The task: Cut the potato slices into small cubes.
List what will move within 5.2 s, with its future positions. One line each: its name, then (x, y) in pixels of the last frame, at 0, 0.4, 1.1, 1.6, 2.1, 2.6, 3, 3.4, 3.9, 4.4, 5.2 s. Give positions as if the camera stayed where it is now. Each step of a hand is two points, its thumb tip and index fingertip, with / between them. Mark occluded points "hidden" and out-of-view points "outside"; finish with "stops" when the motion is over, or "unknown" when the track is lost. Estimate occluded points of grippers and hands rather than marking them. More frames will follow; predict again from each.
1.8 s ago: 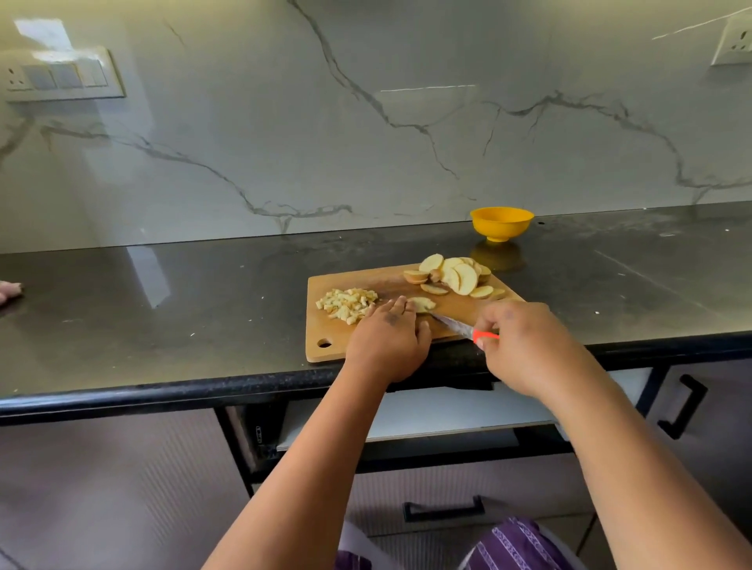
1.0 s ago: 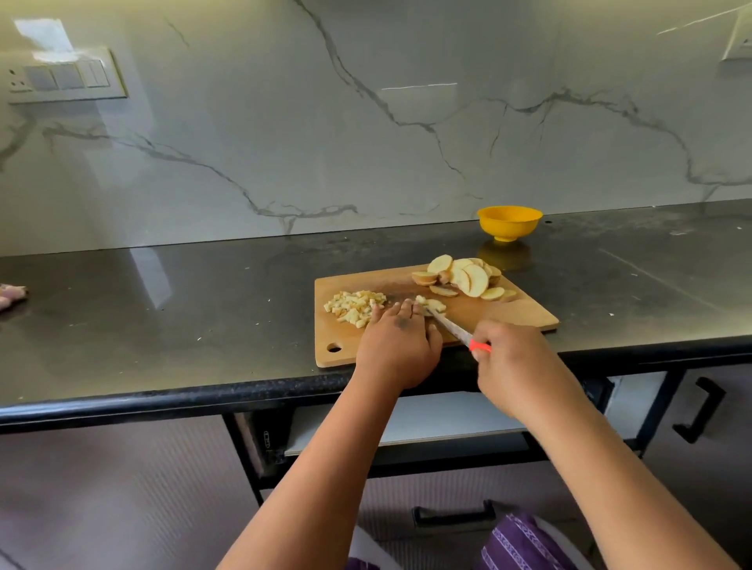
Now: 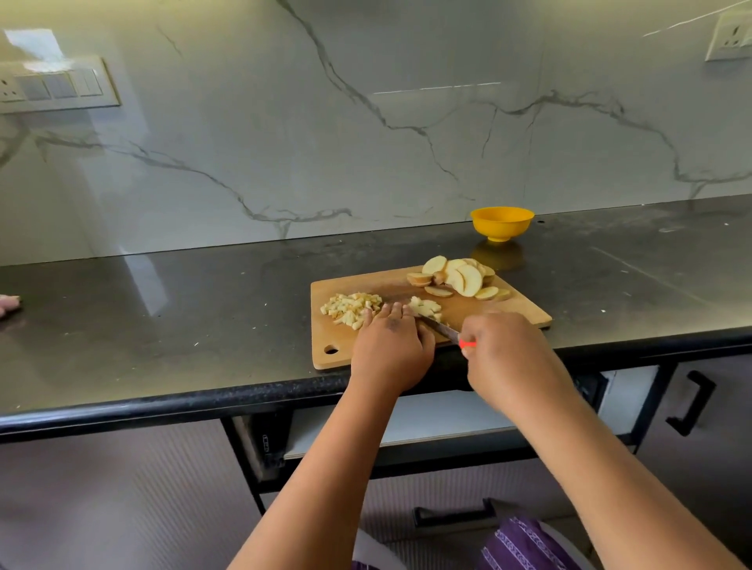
small knife with orange handle: (458, 340) (440, 332) (447, 331) (469, 285) (452, 276) (455, 275) (454, 275) (463, 269) (463, 270) (465, 271) (460, 320)
bunch of potato strips and cubes: (422, 308) (422, 307) (422, 308) (425, 307) (400, 305) (378, 303) hidden hidden hidden hidden hidden
small stack of potato slices: (418, 279) (418, 279) (418, 279) (418, 279) (418, 279) (418, 279) (418, 279) (421, 273) (412, 252) (427, 311) (424, 306)
left hand: (419, 323)/(404, 300) (412, 323)/(406, 332) (413, 325)/(408, 333) (448, 316)/(424, 283) (419, 296)/(412, 292) (352, 275)/(377, 278) (390, 281)/(386, 283) (433, 280)/(419, 261) (406, 246)/(399, 255) (447, 314)/(424, 291) (406, 317)/(423, 308)
right hand: (479, 347)/(466, 345) (450, 340)/(442, 334) (453, 339)/(457, 334) (476, 282)/(475, 284) (457, 277)/(458, 278) (459, 275)/(461, 275) (459, 275)/(460, 276) (469, 271)/(470, 271) (468, 269)/(469, 269) (473, 272)/(473, 270) (470, 333)/(464, 322)

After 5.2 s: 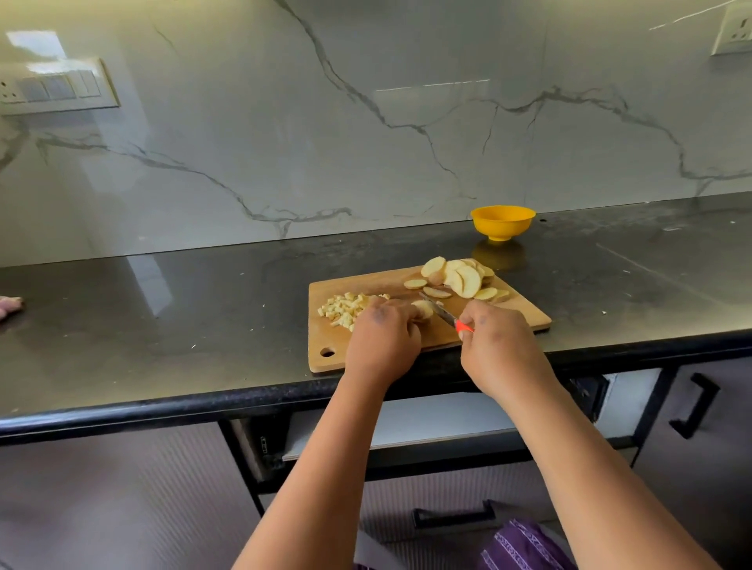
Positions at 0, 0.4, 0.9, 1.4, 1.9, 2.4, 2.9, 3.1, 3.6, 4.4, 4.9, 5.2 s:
small knife with orange handle: (457, 323) (441, 319) (469, 321) (469, 322) (468, 323) (452, 321) (445, 331) (448, 327) (454, 340) hidden hidden hidden
left hand: (403, 319)/(420, 311) (404, 320)/(420, 318) (405, 320)/(420, 314) (409, 318)/(418, 325) (402, 318)/(414, 299) (404, 318)/(424, 306) (397, 317)/(413, 310) (396, 319)/(413, 314) (397, 318)/(412, 316) (403, 321)/(412, 325) (400, 324)/(420, 318) (399, 324)/(419, 317)
right hand: (467, 337)/(461, 325) (454, 335)/(443, 329) (475, 323)/(468, 321) (441, 320)/(431, 323) (473, 325)/(468, 320) (459, 323)/(453, 319) (457, 335)/(447, 333) (459, 324)/(450, 334) (474, 350)/(458, 349) (447, 321)/(432, 325) (452, 335)/(434, 327) (462, 346)/(447, 348)

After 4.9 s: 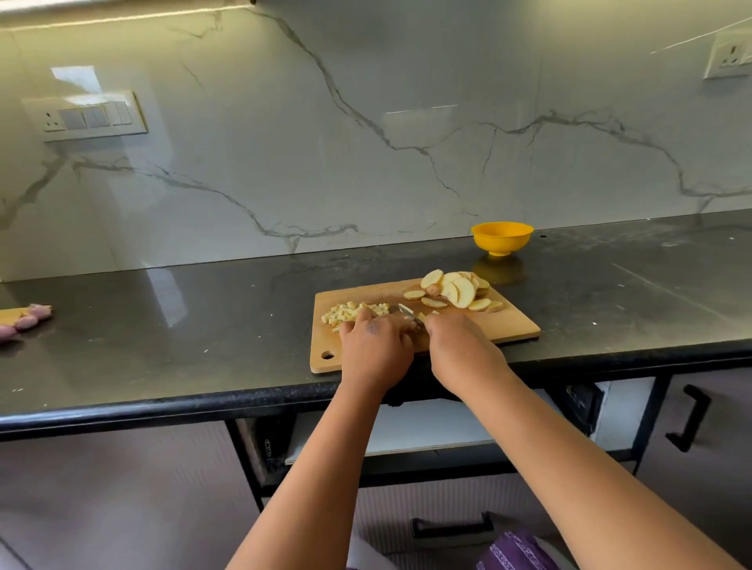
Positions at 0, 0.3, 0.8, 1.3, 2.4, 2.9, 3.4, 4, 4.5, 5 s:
small knife with orange handle: hidden hidden (446, 338) (432, 318) (451, 326) (431, 331) (436, 328) (443, 325) (445, 314) (448, 287)
left hand: (396, 330)/(416, 325) (395, 330)/(415, 324) (397, 334)/(409, 337) (403, 311)/(407, 304) (388, 314)/(401, 303) (388, 319)/(402, 314) (389, 324)/(404, 328) (412, 318)/(405, 315) (419, 319)/(400, 299) (424, 324)/(398, 281)
right hand: (443, 340)/(427, 333) (452, 350)/(438, 352) (459, 353)/(445, 342) (436, 324)/(429, 321) (451, 325)/(449, 323) (434, 332)/(431, 337) (431, 329)/(417, 329) (446, 324)/(446, 326) (451, 314)/(447, 313) (450, 287)/(450, 286)

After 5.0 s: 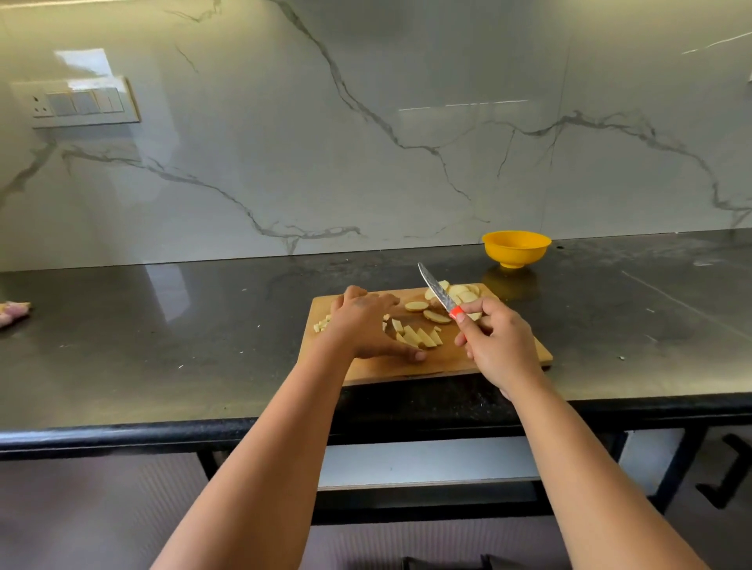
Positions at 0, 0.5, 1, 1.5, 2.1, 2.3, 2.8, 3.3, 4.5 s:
left hand: (426, 352)/(399, 298) (374, 318)/(411, 316) (398, 307)/(408, 308) (416, 320)/(432, 329) (438, 345)/(429, 326) (445, 345)/(430, 324) (444, 323)/(434, 306) (432, 324)/(427, 321) (450, 341)/(438, 316)

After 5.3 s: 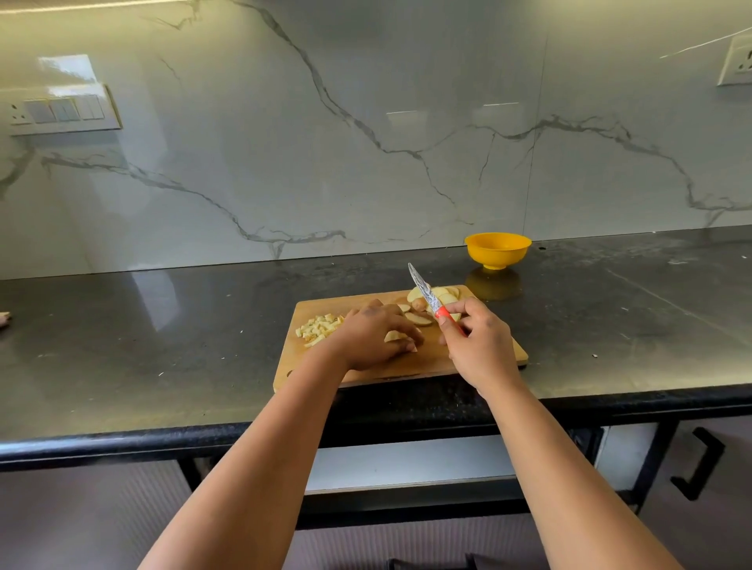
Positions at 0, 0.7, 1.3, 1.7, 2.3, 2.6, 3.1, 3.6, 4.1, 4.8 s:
small knife with orange handle: (441, 311) (440, 311) (441, 311) (451, 347) (440, 353) (449, 348) (426, 346) (443, 344) (418, 346) (425, 349)
left hand: (416, 341)/(425, 333) (383, 326)/(404, 330) (400, 340)/(405, 322) (372, 332)/(373, 315) (371, 341)/(380, 309) (406, 329)/(403, 307) (404, 331)/(406, 325) (404, 337)/(398, 328) (397, 335)/(400, 335) (395, 334)/(394, 331)
right hand: (439, 313)/(442, 309) (439, 312)/(442, 310) (439, 314)/(442, 309) (455, 353)/(452, 347) (443, 358)/(440, 351) (450, 349)/(446, 331) (431, 354)/(427, 352) (444, 347)/(445, 344) (427, 365)/(419, 343) (428, 353)/(432, 353)

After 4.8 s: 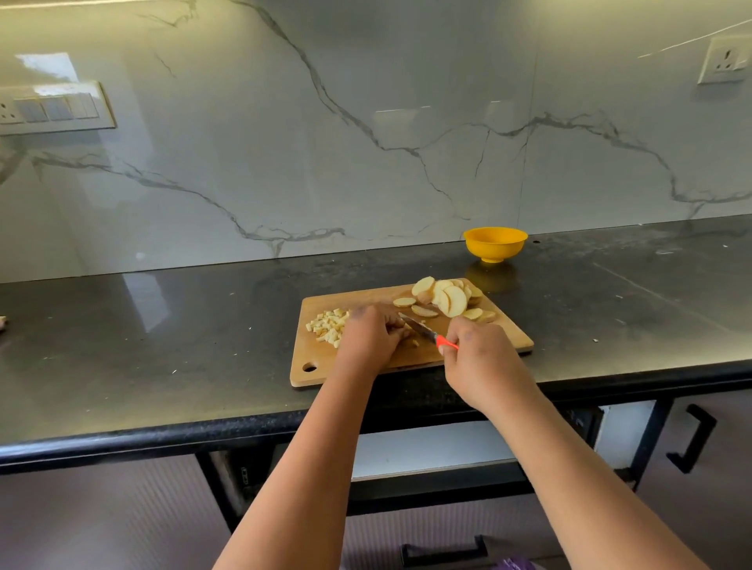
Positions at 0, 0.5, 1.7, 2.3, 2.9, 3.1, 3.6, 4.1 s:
small knife with orange handle: (437, 338) (449, 347) (447, 332) (433, 346) (425, 343) (421, 346) (454, 321) (452, 314)
left hand: (405, 326)/(403, 323) (405, 326)/(402, 324) (397, 325)/(396, 321) (395, 328)/(399, 328) (385, 325)/(388, 312) (383, 323)/(390, 315) (381, 321)/(387, 303) (386, 303)/(392, 293)
right hand: (440, 342)/(445, 342) (455, 358)/(458, 346) (450, 332)/(450, 333) (443, 358)/(434, 347) (430, 350)/(426, 347) (429, 358)/(420, 348) (457, 317)/(458, 323) (461, 310)/(461, 313)

